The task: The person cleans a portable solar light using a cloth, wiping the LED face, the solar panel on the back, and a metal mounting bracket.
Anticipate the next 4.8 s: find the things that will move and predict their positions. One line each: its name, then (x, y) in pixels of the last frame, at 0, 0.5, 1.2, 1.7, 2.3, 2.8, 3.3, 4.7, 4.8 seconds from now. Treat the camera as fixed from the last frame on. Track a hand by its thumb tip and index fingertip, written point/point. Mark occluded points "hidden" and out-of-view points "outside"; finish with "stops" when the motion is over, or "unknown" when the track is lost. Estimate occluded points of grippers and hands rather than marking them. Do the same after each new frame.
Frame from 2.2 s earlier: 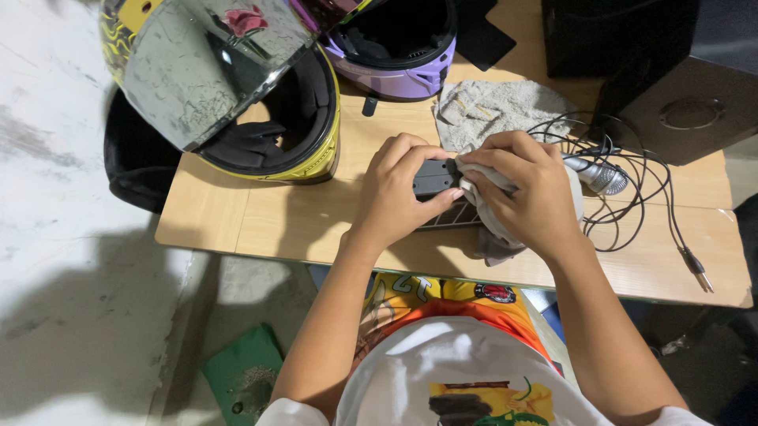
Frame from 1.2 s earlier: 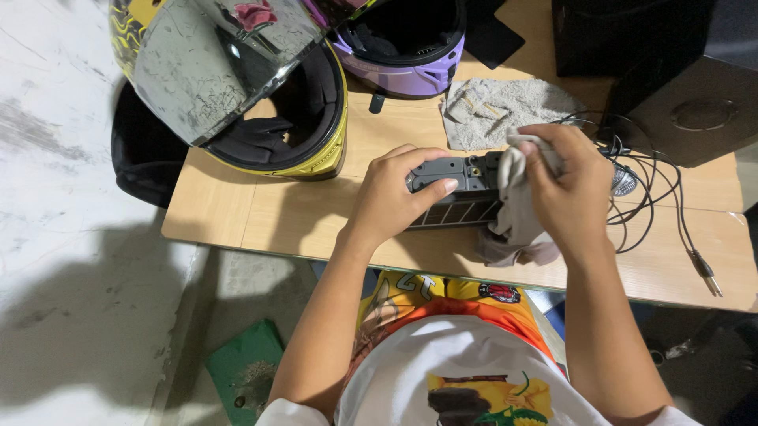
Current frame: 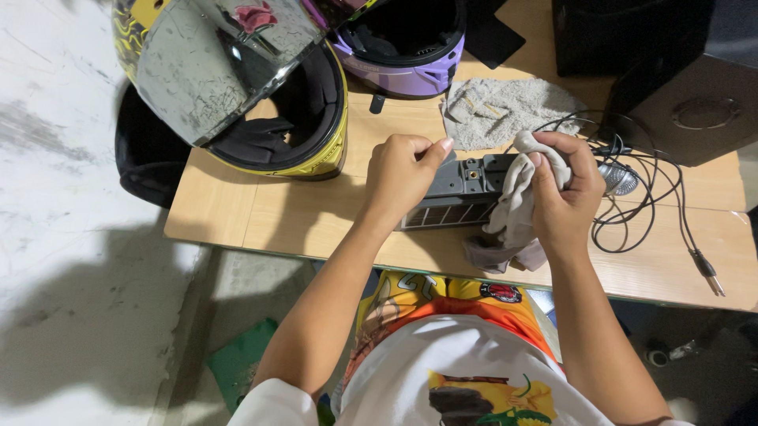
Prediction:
gray portable solar light: (469, 188) (466, 187) (440, 189) (442, 188) (452, 180) (460, 177) (462, 174) (453, 169) (453, 169)
gray and mauve wiping cloth: (515, 211) (515, 210) (544, 204) (533, 208) (516, 209) (442, 219) (440, 220) (509, 176) (512, 181)
left hand: (450, 140)/(427, 172) (377, 133)/(390, 137) (397, 168)/(397, 186) (396, 165)/(395, 186) (393, 165)/(393, 182) (396, 164)/(397, 182) (390, 166)/(390, 184) (399, 161)/(401, 181) (409, 165)/(404, 179)
right hand: (533, 155)/(538, 141) (535, 152)/(541, 138) (448, 170)/(434, 161) (443, 176)/(425, 165) (433, 174)/(421, 165) (417, 155)/(398, 145) (408, 163)/(396, 149) (522, 83)/(505, 82) (507, 83)/(491, 82)

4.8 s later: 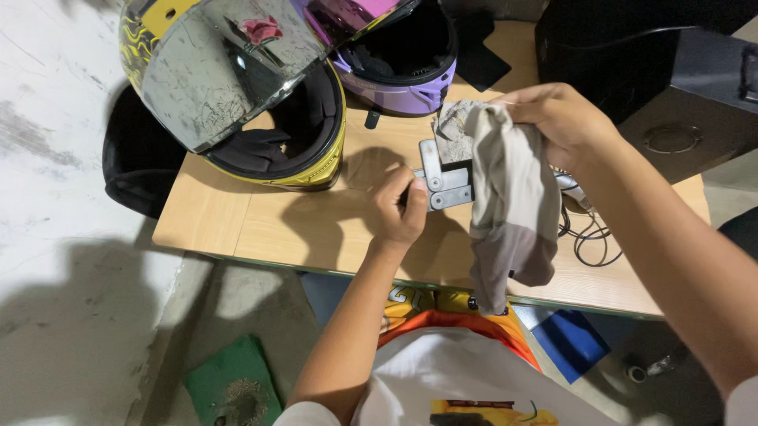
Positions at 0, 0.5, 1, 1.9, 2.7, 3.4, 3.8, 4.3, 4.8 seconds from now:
gray portable solar light: (459, 186) (429, 176) (430, 171) (459, 176) (458, 169) (450, 166) (449, 166) (455, 172) (460, 162)
gray and mauve wiping cloth: (512, 199) (516, 228) (500, 235) (504, 214) (504, 220) (485, 193) (441, 216) (441, 218) (427, 220)
left hand: (418, 181)/(412, 194) (474, 228)/(455, 231) (464, 212)/(447, 212) (397, 166)/(400, 184) (446, 211)/(452, 198) (403, 169)/(403, 159) (399, 169)/(395, 178) (396, 171)/(395, 182) (388, 163)/(396, 161)
right hand: (508, 108)/(493, 106) (514, 170)/(508, 164) (488, 199)/(465, 173) (508, 154)/(511, 120) (489, 154)/(479, 131) (490, 122)/(506, 102) (435, 162)/(426, 141) (449, 185)/(425, 174) (418, 186)/(399, 174)

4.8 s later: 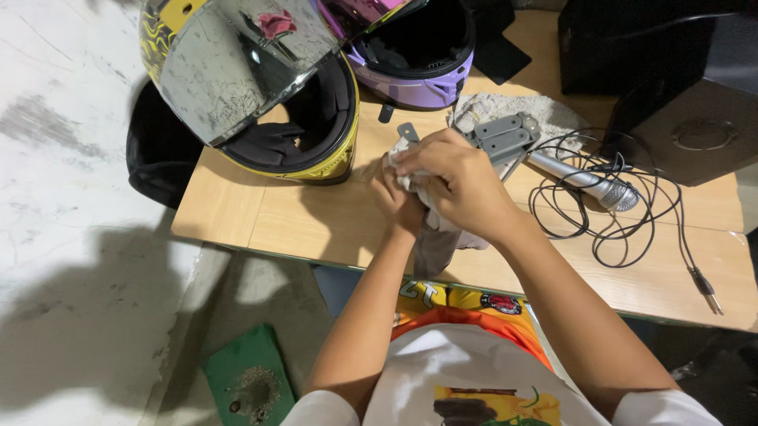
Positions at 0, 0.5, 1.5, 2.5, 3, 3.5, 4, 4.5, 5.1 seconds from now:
gray portable solar light: (470, 157) (465, 161) (462, 174) (460, 175) (462, 170) (464, 170) (464, 170) (454, 167) (454, 169)
gray and mauve wiping cloth: (436, 215) (442, 217) (498, 254) (513, 251) (513, 251) (513, 251) (511, 259) (514, 224) (512, 226)
left hand: (397, 158)/(406, 156) (388, 159)/(406, 171) (380, 156)/(393, 176) (380, 164)/(399, 177) (384, 167)/(398, 177) (386, 166)/(402, 176) (387, 161)/(403, 171) (386, 159)/(401, 171) (405, 163)/(403, 179)
right hand: (427, 181)/(408, 169) (450, 170)/(429, 158) (522, 208)/(520, 199) (499, 105)/(506, 125) (487, 151)/(518, 123) (524, 171)/(513, 126) (526, 230)/(526, 217) (496, 129)/(491, 121) (492, 159)/(481, 145)

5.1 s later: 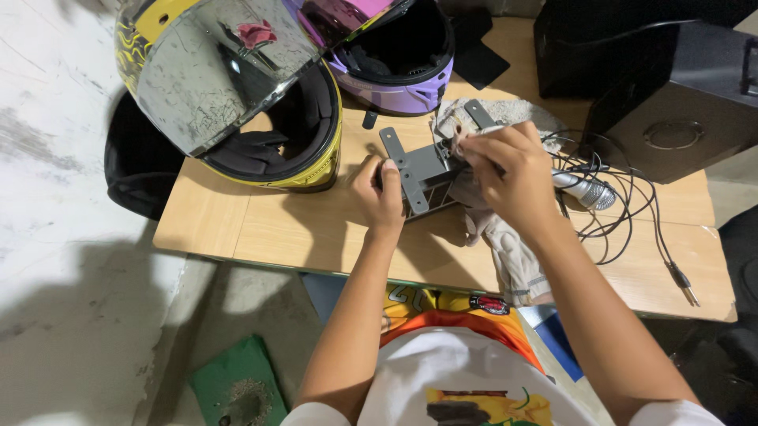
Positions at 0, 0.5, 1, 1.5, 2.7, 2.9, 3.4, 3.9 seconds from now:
gray and mauve wiping cloth: (494, 222) (492, 221) (502, 225) (500, 223) (546, 197) (526, 209) (523, 216) (523, 224)
right hand: (474, 157)/(463, 144) (471, 150)/(457, 135) (475, 163)/(466, 150) (472, 151)/(462, 142) (620, 100)/(616, 91) (509, 126)/(501, 118) (517, 126)/(506, 136) (563, 181)/(558, 177)

